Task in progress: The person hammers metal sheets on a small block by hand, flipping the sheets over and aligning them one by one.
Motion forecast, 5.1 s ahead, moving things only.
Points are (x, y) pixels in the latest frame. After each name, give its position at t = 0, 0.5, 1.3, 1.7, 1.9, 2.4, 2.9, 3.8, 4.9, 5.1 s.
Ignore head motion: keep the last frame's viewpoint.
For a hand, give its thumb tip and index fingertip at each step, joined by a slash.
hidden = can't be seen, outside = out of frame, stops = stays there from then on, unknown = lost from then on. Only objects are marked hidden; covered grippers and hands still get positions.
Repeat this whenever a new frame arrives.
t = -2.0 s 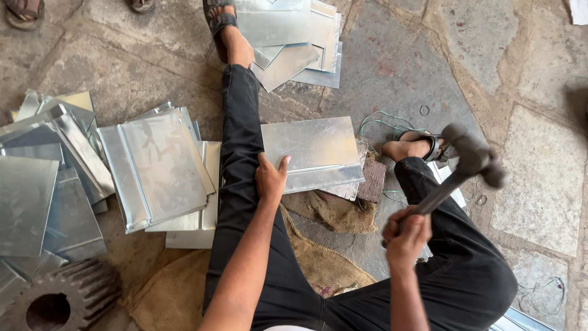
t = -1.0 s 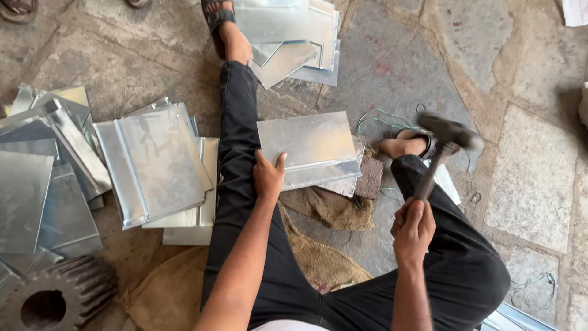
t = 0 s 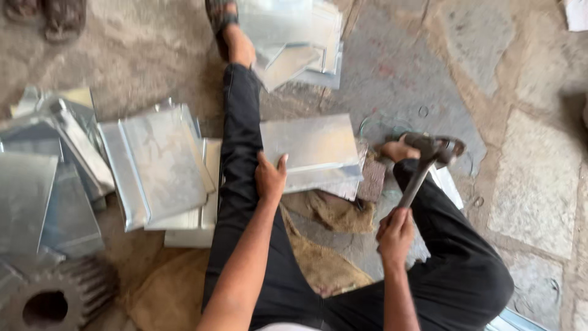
ball-peen hammer: (420, 175) (369, 180) (389, 185) (373, 186) (374, 180) (357, 205) (370, 208) (382, 202) (506, 279) (356, 180)
ridged metal sheet: (310, 153) (309, 150) (309, 157) (307, 151) (307, 152) (303, 152) (312, 149) (313, 158) (310, 166) (310, 167)
left hand: (286, 154)/(267, 153) (284, 153)/(266, 154) (281, 153)/(261, 150) (280, 153)/(263, 153) (275, 154)/(264, 155) (305, 206)/(297, 205) (295, 145)/(273, 137) (277, 150)/(258, 141) (287, 166)/(266, 158) (286, 164)/(264, 155)
right hand: (399, 207)/(388, 215) (369, 208)/(363, 211) (386, 214)/(376, 222) (367, 209)/(360, 215) (377, 217)/(365, 225) (366, 233)/(353, 241) (370, 227)/(358, 233) (374, 230)/(364, 235) (449, 256)/(445, 227) (366, 203)/(360, 208)

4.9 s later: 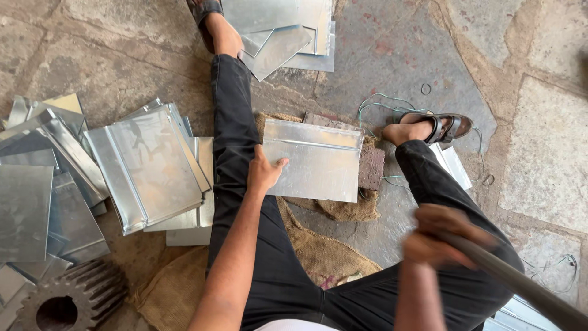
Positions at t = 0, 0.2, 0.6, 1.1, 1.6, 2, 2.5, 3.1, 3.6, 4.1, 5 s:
ball-peen hammer: (514, 279) (358, 173) (559, 242) (411, 151) (391, 175) (551, 235) (406, 155) (378, 171) (544, 244) (534, 192) (521, 216)
right hand: (453, 254)/(448, 222) (368, 196)/(364, 202) (545, 263)/(507, 226) (402, 198)/(392, 207) (376, 200)/(372, 207) (521, 248)/(502, 215) (403, 201)/(394, 206) (384, 200)/(374, 210) (492, 233)/(490, 212) (493, 215)/(465, 205) (440, 217)/(429, 203)

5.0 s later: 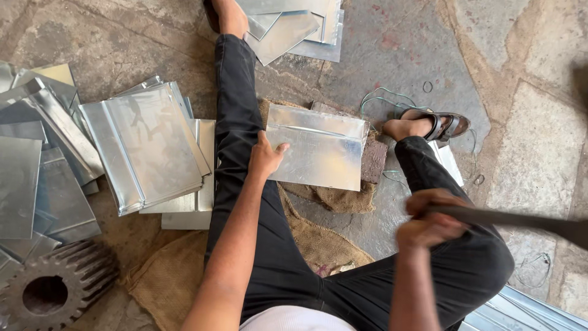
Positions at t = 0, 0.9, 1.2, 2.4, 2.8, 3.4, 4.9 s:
ball-peen hammer: (519, 221) (417, 152) (447, 158) (431, 144) (401, 153) (395, 162) (385, 181)
ridged metal sheet: (313, 147) (314, 147) (314, 147) (317, 142) (314, 150) (313, 148) (325, 158)
left hand: (288, 144)/(265, 136) (287, 144)/(265, 135) (286, 144)/(265, 137) (288, 143)/(265, 135) (287, 145)/(264, 136) (285, 145)/(263, 138) (322, 204)/(328, 198)
right hand: (441, 216)/(429, 202) (407, 190)/(394, 198) (405, 191)/(390, 199) (408, 188)/(397, 197) (392, 186)/(388, 194) (386, 191)/(383, 196) (384, 201)/(369, 206)

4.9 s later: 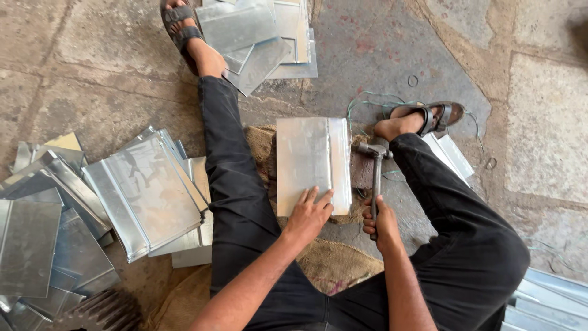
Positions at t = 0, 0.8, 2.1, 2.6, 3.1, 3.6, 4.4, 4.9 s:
ball-peen hammer: (377, 177) (473, 155) (381, 152) (368, 150) (356, 149) (400, 168) (345, 172) (427, 192)
ridged metal sheet: (313, 166) (315, 172) (317, 170) (316, 170) (319, 165) (305, 137) (302, 127) (303, 126)
left hand: (320, 212)/(324, 204) (312, 146)/(304, 124) (312, 143)/(303, 123) (313, 144)/(303, 124) (311, 137)/(303, 118) (301, 133)/(291, 114) (299, 126)/(289, 104) (297, 128)/(288, 106)
right hand: (380, 196)/(366, 204) (402, 193)/(403, 187) (374, 181)/(369, 190) (373, 172)/(369, 186) (370, 174)/(369, 183) (374, 198)/(373, 200) (366, 200)/(365, 199) (386, 213)/(384, 207)

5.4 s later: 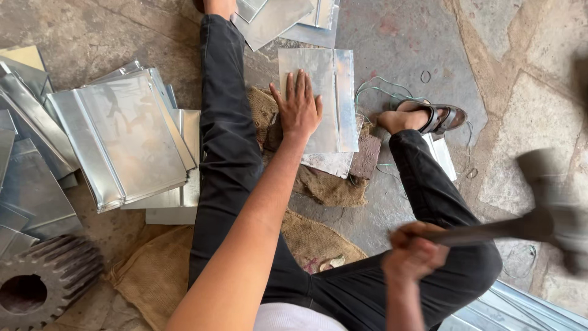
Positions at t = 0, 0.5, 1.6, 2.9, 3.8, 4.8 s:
ball-peen hammer: (505, 230) (462, 186) (408, 160) (362, 173) (342, 176) (349, 182)
ridged metal sheet: (318, 101) (315, 92) (313, 92) outside outside outside
left hand: (317, 94)/(304, 72) (313, 97)/(306, 73) (311, 100)/(307, 73) (287, 5)/outside (281, 196)/(276, 174) (16, 288)/(8, 281)
right hand: (420, 237)/(408, 231) (416, 232)/(404, 226) (381, 199)/(372, 203) (344, 206)/(352, 220) (320, 215)/(328, 217) (354, 208)/(357, 189)

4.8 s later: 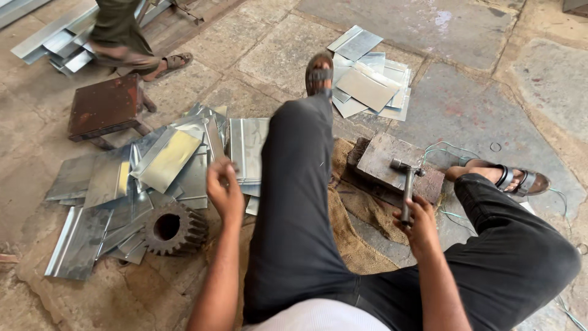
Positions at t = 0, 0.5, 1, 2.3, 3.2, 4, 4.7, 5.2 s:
ball-peen hammer: (408, 187) (400, 174) (392, 161) (392, 161) (410, 175) (417, 167) (416, 147) (418, 144)
ridged metal sheet: (249, 150) (249, 150) (249, 150) (249, 150) (258, 150) (343, 45) (370, 123) (381, 110)
left hand: (230, 165)/(230, 161) (318, 87)/(325, 86) (379, 112)/(380, 108) (388, 78)/(394, 62) (229, 152)/(226, 151) (312, 21)/(301, 28) (352, 126)/(355, 134) (354, 112)/(343, 119)
right hand: (411, 201)/(417, 196) (393, 190)/(406, 177) (399, 143)/(401, 141) (418, 136)/(422, 138) (404, 164)/(416, 167) (417, 162)/(427, 166) (399, 149)/(410, 146) (394, 138)/(397, 136)

